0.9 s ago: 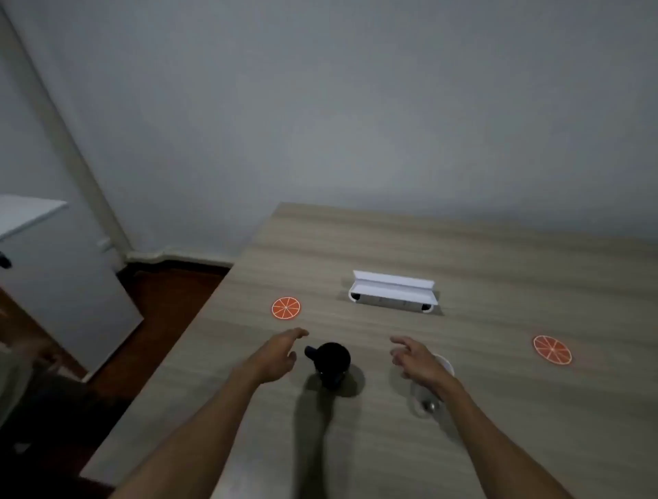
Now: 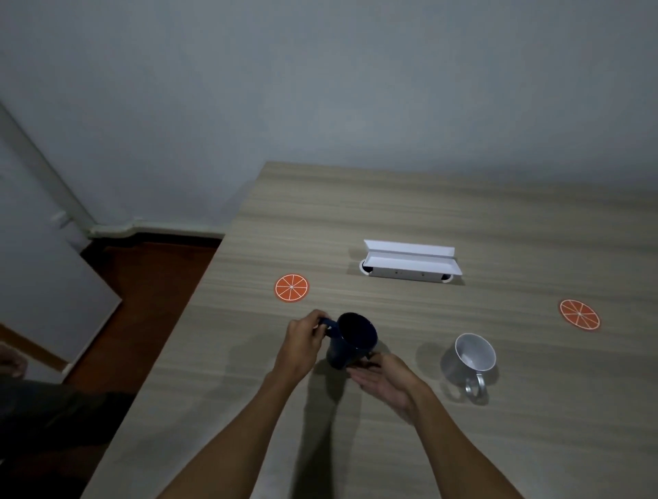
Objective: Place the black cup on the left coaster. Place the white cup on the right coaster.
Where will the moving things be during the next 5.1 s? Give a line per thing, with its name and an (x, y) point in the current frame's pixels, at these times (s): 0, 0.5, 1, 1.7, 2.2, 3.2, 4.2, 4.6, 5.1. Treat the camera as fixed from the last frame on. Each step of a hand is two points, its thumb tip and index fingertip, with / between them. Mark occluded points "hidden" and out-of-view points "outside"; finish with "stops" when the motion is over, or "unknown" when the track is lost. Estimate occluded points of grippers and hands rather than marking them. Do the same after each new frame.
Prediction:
black cup: (352, 339) (320, 280) (287, 258) (288, 269) stops
white cup: (470, 361) (470, 361) (470, 361) (470, 361) (470, 361) (471, 357) (592, 292) (618, 290) (613, 295)
left hand: (319, 327)/(328, 321) (287, 279)/(292, 273) (262, 267)/(266, 261) (265, 276)/(268, 271) (278, 268)/(274, 253) (467, 379)/(471, 341) (605, 317)/(590, 276) (631, 311)/(611, 280) (625, 316)/(609, 282)
right hand: (365, 362)/(357, 357) (337, 302)/(327, 299) (303, 272)/(294, 270) (308, 285)/(297, 278) (362, 283)/(355, 284) (489, 419)/(484, 407) (621, 323)/(595, 320) (642, 311)/(618, 311) (628, 304)/(600, 311)

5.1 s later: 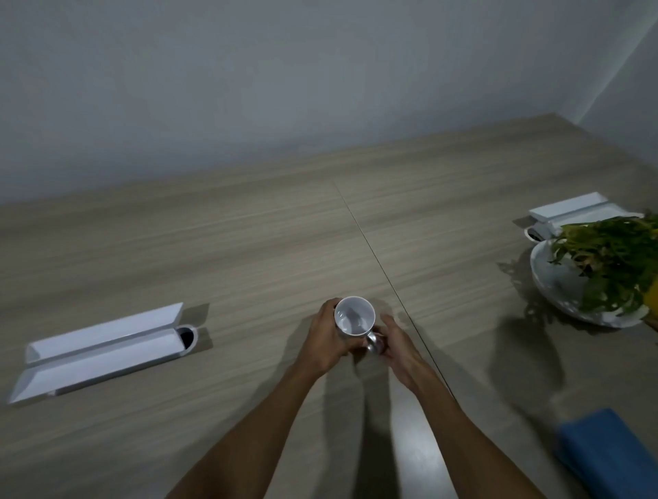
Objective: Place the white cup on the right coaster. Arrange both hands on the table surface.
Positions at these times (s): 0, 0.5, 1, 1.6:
white cup: (355, 320) (360, 320) (346, 321) (330, 346)
left hand: (369, 344)/(350, 304) (373, 341)/(350, 305) (359, 342)/(341, 305) (218, 381)/(196, 342)
right hand: (381, 316)/(360, 329) (383, 311)/(362, 334) (367, 304)/(350, 342) (277, 353)/(277, 326)

